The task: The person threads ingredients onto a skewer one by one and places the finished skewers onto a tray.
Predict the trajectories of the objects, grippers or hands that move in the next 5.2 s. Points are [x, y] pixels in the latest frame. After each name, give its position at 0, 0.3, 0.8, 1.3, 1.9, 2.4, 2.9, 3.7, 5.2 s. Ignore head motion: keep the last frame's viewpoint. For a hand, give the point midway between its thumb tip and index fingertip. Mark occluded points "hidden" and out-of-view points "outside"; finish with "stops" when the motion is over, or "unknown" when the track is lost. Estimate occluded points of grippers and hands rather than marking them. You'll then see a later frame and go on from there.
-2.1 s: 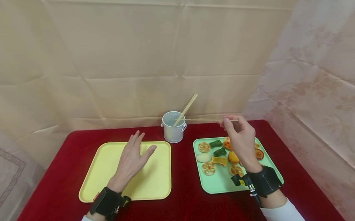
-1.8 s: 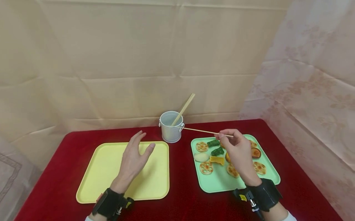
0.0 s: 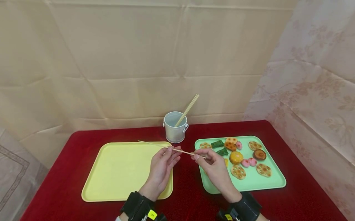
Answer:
wooden skewer: [172, 149] [169, 149] [159, 149] [156, 151] [158, 148] [163, 149] [166, 150] [175, 155] [177, 157]
lotus root slice: hidden [210, 169] [210, 169] [210, 168] [210, 168] [210, 154] [203, 144] [200, 138] [201, 135]
left hand: [173, 147] [168, 148] [161, 146] [159, 146] [160, 148] [163, 152] [164, 155] [168, 163] [169, 167]
right hand: [196, 154] [203, 153] [210, 159] [209, 168] [210, 169] [206, 153] [202, 141] [203, 136] [205, 133]

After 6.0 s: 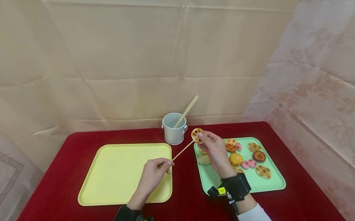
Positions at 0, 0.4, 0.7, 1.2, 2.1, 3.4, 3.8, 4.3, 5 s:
wooden skewer: [177, 156] [178, 156] [179, 156] [180, 155] [179, 149] [180, 150] [178, 150] [176, 150] [174, 148]
lotus root slice: [197, 136] [196, 138] [196, 138] [196, 138] [176, 153] [177, 155] [174, 155] [172, 154] [170, 153]
right hand: [200, 133] [198, 136] [198, 137] [197, 137] [177, 151] [182, 148] [193, 144] [202, 153] [202, 160]

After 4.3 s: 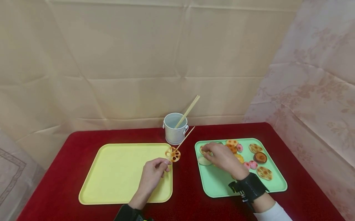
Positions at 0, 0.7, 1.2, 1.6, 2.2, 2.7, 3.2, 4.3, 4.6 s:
wooden skewer: [176, 150] [175, 149] [174, 148] [174, 148] [176, 149] [177, 151] [180, 154] stops
yellow food slice with dark skin: [205, 161] [202, 160] [202, 152] [198, 140] [200, 134] [200, 134] [202, 132] stops
right hand: [203, 153] [203, 161] [200, 151] [199, 137] [204, 134] [205, 133] [206, 131] stops

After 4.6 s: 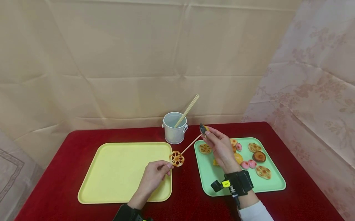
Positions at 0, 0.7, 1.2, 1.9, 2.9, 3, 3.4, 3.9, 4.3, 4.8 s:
yellow food slice with dark skin: [204, 130] [201, 132] [191, 137] [181, 145] stops
right hand: [207, 129] [204, 129] [194, 137] [183, 145] [200, 133] [201, 132] [204, 136] [204, 144] stops

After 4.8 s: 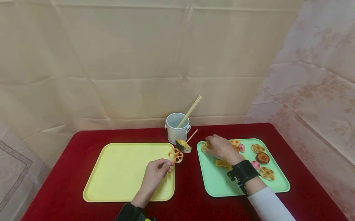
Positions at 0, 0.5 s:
lotus root slice: [206, 147] [203, 139]
right hand: [206, 146] [202, 138]

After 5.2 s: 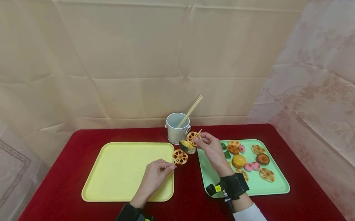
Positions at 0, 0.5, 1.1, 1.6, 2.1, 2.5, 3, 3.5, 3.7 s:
wooden skewer: [183, 153] [179, 152] [155, 148] [135, 152] [114, 160] [105, 169] [104, 170] [116, 141] hidden
lotus root slice: [180, 157] [176, 156] [153, 152] [135, 155] [113, 162] [106, 166] [105, 166] [101, 167] [100, 168]
yellow food slice with dark skin: [187, 147] [183, 145] [158, 140] [139, 144] [117, 150] [110, 155] [109, 156] [112, 153] hidden
lotus root slice: [193, 139] [189, 137] [162, 131] [142, 135] [121, 141] [114, 147] [113, 148] [115, 147] hidden
left hand: [176, 166] [172, 167] [151, 164] [132, 169] [112, 175] [104, 179] [103, 182] [119, 148] [133, 141]
right hand: [196, 137] [197, 135] [202, 136] [207, 136] [205, 137] [203, 138] [204, 139] [204, 138] [203, 134]

